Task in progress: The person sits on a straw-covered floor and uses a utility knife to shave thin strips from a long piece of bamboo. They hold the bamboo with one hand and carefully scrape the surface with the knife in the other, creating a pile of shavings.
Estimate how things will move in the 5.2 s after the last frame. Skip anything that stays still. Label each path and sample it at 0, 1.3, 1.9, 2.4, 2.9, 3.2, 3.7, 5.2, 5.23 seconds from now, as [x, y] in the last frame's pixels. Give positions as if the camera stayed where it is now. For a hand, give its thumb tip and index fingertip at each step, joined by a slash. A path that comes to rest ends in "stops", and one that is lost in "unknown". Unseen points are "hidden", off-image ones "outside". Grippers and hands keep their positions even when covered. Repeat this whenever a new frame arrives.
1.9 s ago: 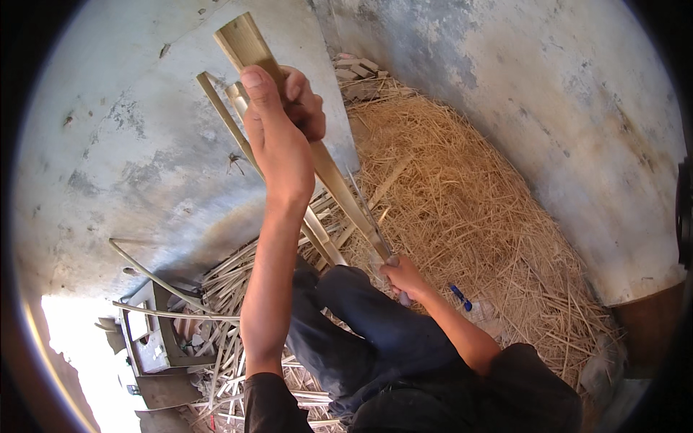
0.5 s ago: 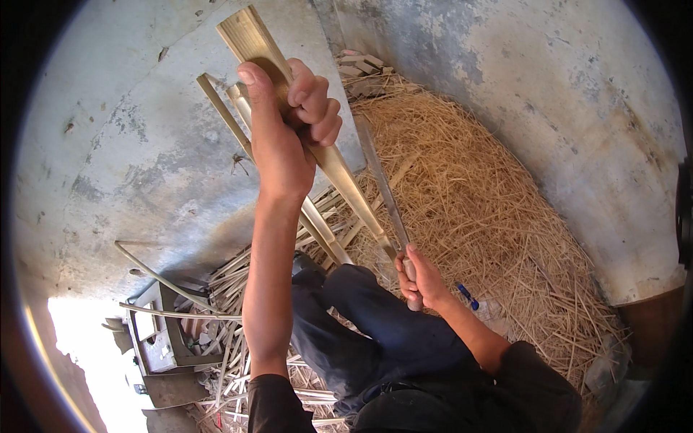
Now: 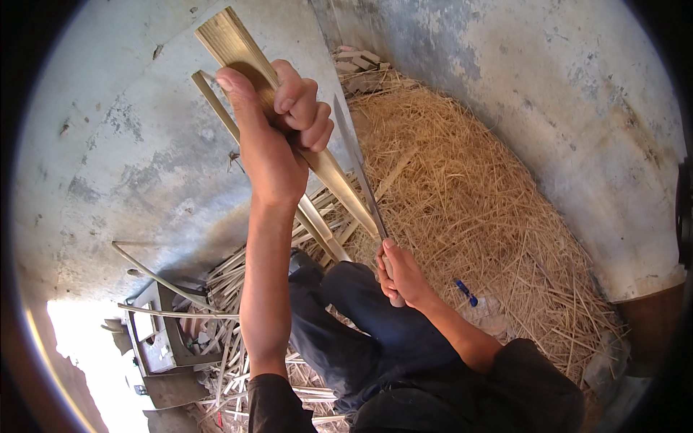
long flat bamboo strip: [328, 170] [346, 153] [347, 158] [339, 160] [337, 167] [335, 170] [334, 167] [328, 172] [323, 175]
long machete knife: [370, 202] [394, 209] [381, 197] [380, 202] [377, 211] [378, 218] stops
left hand: [212, 70]/[280, 112] [325, 47]/[324, 50] [308, 43]/[321, 56] [294, 49]/[306, 63] [283, 65]/[305, 84] [268, 58]/[292, 80] [262, 63]/[289, 83] [269, 63]/[283, 83] [268, 64]/[281, 84]
right hand: [388, 240]/[383, 265] [408, 246]/[397, 268] [399, 228]/[392, 258] [399, 235]/[395, 264] [391, 236]/[389, 263] [394, 245]/[392, 271] stops

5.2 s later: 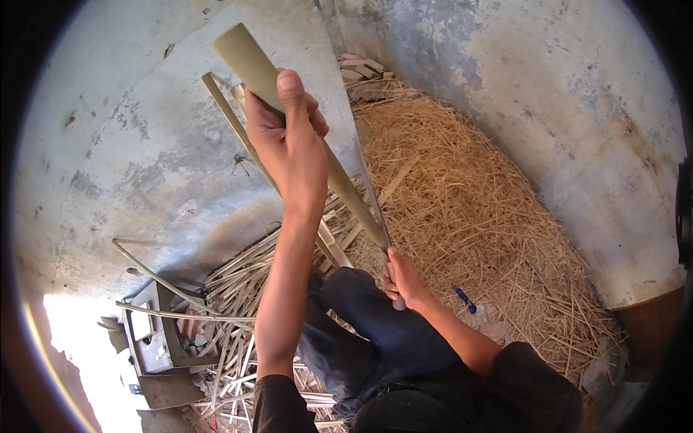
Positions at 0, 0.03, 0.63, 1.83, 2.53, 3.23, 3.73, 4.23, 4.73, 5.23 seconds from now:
long flat bamboo strip: [338, 176] [333, 179] [337, 179] [306, 226] [284, 243] [265, 276] [322, 295] [392, 286] [404, 258] [380, 281]
long machete knife: [381, 222] [383, 225] [389, 235] [430, 287] stops
blue utility knife: [465, 300] [465, 300] [465, 300] [459, 296] [462, 300] [492, 298] [473, 251] [489, 243] [495, 216] [458, 220]
left hand: [285, 69]/[296, 89] [284, 70]/[294, 90] [284, 69]/[295, 95] [193, 181]/[235, 195] [176, 198]/[209, 216] [126, 251]/[155, 269] [97, 385]/[116, 386] [202, 361]/[210, 357] [330, 382]/[350, 371] outside
right hand: [392, 247]/[389, 273] [396, 251]/[393, 275] [403, 259]/[404, 282] [464, 300]/[470, 296] [462, 306]/[460, 300] [493, 305]/[495, 286] [477, 243]/[463, 253] [471, 233]/[471, 227] [474, 206]/[474, 202] [427, 214]/[437, 216]

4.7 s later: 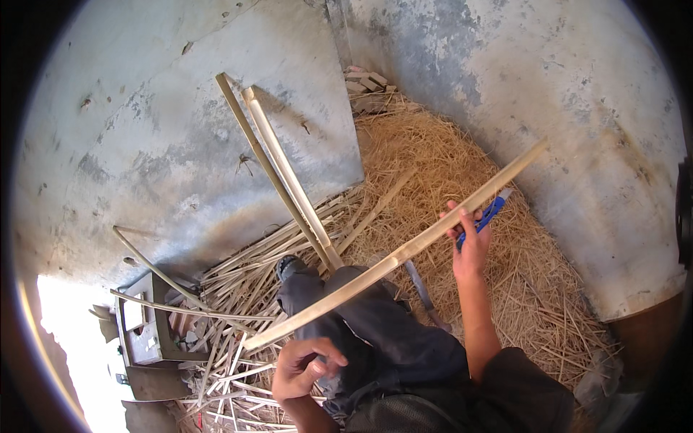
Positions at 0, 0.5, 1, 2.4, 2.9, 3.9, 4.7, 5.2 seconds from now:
long flat bamboo strip: [396, 259] [372, 277] [380, 270] [371, 263] [370, 268] [375, 266] stops
blue utility knife: [484, 219] [448, 217] [450, 214] [445, 236] [412, 289] [393, 289] [433, 246] [399, 285]
left hand: [320, 367]/[340, 361] outside [367, 282]/[348, 263] [359, 288]/[376, 294] [392, 301]/[376, 277] [399, 291]/[376, 284] [392, 296]/[372, 294] [395, 291]/[369, 285]
right hand: [465, 210]/[465, 207] [418, 214]/[428, 217] [421, 211]/[430, 215] [446, 234]/[433, 227] [402, 304]/[408, 282] [390, 297]/[392, 273] [421, 252]/[425, 234] [393, 296]/[398, 273]

